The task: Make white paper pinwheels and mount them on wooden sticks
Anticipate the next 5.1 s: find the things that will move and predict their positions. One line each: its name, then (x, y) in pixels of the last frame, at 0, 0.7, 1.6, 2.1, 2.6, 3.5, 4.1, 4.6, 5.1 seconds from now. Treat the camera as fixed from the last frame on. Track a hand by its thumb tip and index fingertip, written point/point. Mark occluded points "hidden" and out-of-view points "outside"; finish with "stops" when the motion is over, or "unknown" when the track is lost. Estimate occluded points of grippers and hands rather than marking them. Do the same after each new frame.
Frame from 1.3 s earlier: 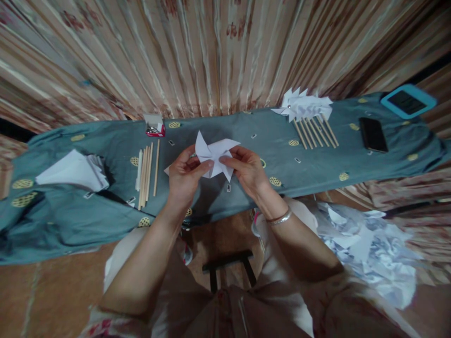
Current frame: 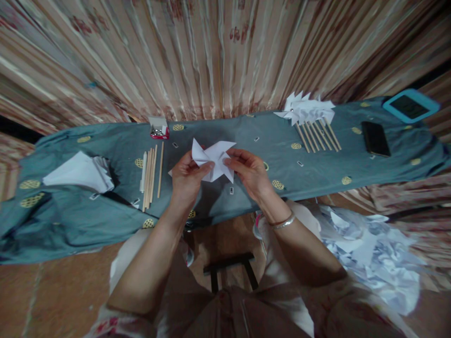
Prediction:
white paper pinwheel: (215, 161) (213, 161) (209, 161) (203, 162) (183, 166) (175, 166) (177, 167) stops
left hand: (217, 165)/(205, 151) (214, 164)/(203, 151) (211, 164)/(199, 151) (202, 165)/(192, 155) (184, 169)/(177, 160) (173, 167)/(166, 157) (175, 168)/(169, 157) stops
right hand: (224, 160)/(227, 154) (216, 162)/(222, 155) (228, 149)/(227, 150) (223, 145)/(220, 150) (179, 150)/(184, 150) (159, 132)/(160, 136) (157, 133)/(160, 136) (154, 133)/(159, 136) (155, 126)/(156, 128)

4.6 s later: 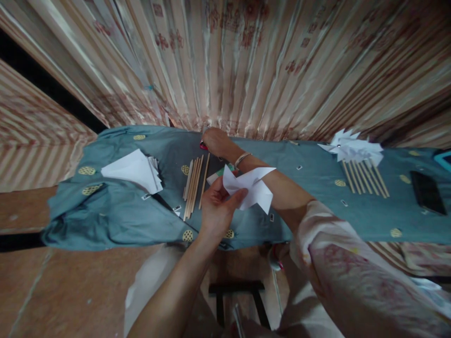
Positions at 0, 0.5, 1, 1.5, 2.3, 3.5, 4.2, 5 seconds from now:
white paper pinwheel: (249, 187) (249, 186) (251, 185) (263, 188) (264, 193) (267, 184) stops
left hand: (251, 190)/(237, 175) (250, 189)/(237, 175) (255, 190)/(240, 175) (266, 191)/(253, 178) (267, 195)/(256, 183) (270, 187)/(262, 175) stops
right hand: (204, 141)/(205, 144) (208, 136)/(206, 137) (241, 154)/(245, 158) (276, 185)/(277, 183) (273, 204)/(265, 204) (272, 207)/(269, 209) (279, 204)/(274, 204) (276, 207)/(274, 209)

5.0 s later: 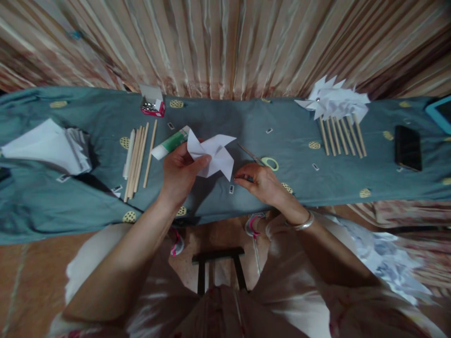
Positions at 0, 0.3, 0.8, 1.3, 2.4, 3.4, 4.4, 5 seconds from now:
small metal thumbtack: (235, 178) (235, 180) (247, 155) (217, 161) stops
left hand: (213, 157)/(205, 144) (212, 157)/(206, 145) (215, 158)/(209, 143) (219, 161)/(211, 144) (220, 162)/(211, 146) (223, 163)/(213, 144) (222, 159)/(212, 145) (220, 161)/(216, 155)
right hand: (235, 180)/(233, 182) (235, 181)/(234, 186) (249, 158)/(248, 160) (221, 165)/(220, 167) (222, 165)/(221, 165) (222, 163)/(223, 162) (220, 161)/(230, 132) (219, 160)/(229, 134)

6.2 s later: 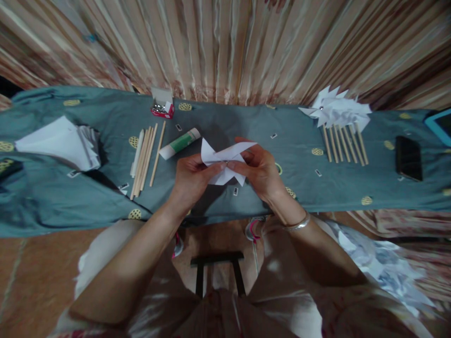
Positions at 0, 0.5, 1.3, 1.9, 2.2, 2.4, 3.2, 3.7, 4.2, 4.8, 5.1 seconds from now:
white paper pinwheel: (225, 161) (225, 162) (223, 160) (218, 156) (218, 156) (223, 154) (221, 151) (222, 151) (233, 173) (232, 214) (230, 217)
wooden stick: (158, 154) (158, 154) (158, 154) (158, 154) (158, 154) (158, 154) (159, 149) (154, 147) (205, 172) (224, 220) (224, 221)
small metal thumbtack: (226, 164) (225, 164) hidden hidden hidden (223, 155) (222, 152) (223, 153) (234, 173) hidden hidden
left hand: (232, 164)/(225, 159) (230, 162)/(224, 158) (227, 161)/(221, 155) (222, 158)/(217, 152) (222, 156)/(216, 150) (195, 137)/(199, 140) (156, 157)/(160, 148) (151, 155)/(153, 141) (206, 181)/(205, 185) (225, 226)/(222, 241) (225, 224)/(225, 238)
right hand: (228, 163)/(233, 142) (227, 163)/(231, 143) (224, 162)/(229, 148) (220, 160)/(225, 147) (220, 159)/(226, 146) (225, 155)/(231, 144) (223, 152)/(229, 141) (224, 153)/(230, 141) (236, 176)/(238, 161) (239, 214)/(236, 198) (240, 218)/(233, 203)

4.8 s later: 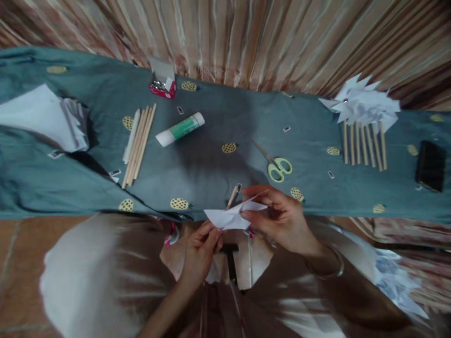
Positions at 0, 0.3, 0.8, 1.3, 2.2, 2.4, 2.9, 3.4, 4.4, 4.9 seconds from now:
white paper pinwheel: (234, 215) (231, 217) (228, 208) (227, 201) (227, 201) (227, 200) (230, 197) (228, 189) stops
wooden stick: (223, 218) (223, 218) (223, 217) (224, 218) (224, 221) (224, 221) (223, 221) (221, 223) (225, 235) (227, 235)
left hand: (225, 226)/(220, 241) (224, 222)/(223, 236) (225, 221)/(227, 231) (223, 222)/(227, 219) (221, 224)/(228, 220) (222, 224)/(228, 219) (221, 223)/(227, 218) (225, 227)/(225, 216) (233, 231)/(234, 223) (236, 231)/(235, 223)
right hand: (242, 215)/(240, 197) (242, 218)/(236, 202) (241, 208)/(233, 192) (241, 199)/(233, 183) (239, 200)/(233, 185) (239, 199)/(233, 184) (234, 193)/(232, 183) (231, 190)/(228, 181) (227, 193)/(228, 182) (227, 192)/(229, 182)

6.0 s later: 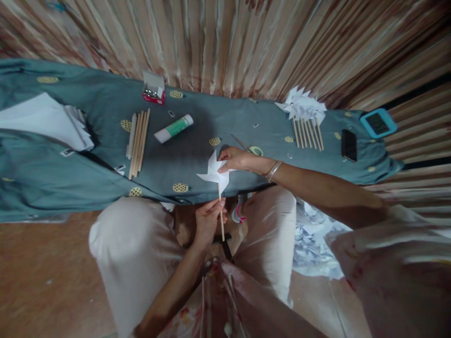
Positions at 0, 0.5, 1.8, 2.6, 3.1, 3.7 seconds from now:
white paper pinwheel: (216, 172) (216, 172) (217, 172) (221, 168) (214, 151) (240, 114)
wooden stick: (221, 207) (224, 206) (218, 207) (221, 206) (215, 194) (236, 154)
small metal thumbtack: hidden hidden hidden (222, 168) (214, 151) (243, 112)
left hand: (227, 200)/(225, 199) (229, 200)/(228, 201) (221, 202)/(220, 201) (227, 202)/(224, 201) (221, 188)/(218, 188) (245, 151)/(239, 154)
right hand: (218, 173)/(217, 168) (218, 174)/(216, 168) (218, 174)/(218, 167) (222, 174)/(222, 163) (227, 132)/(225, 139) (268, 96)/(248, 108)

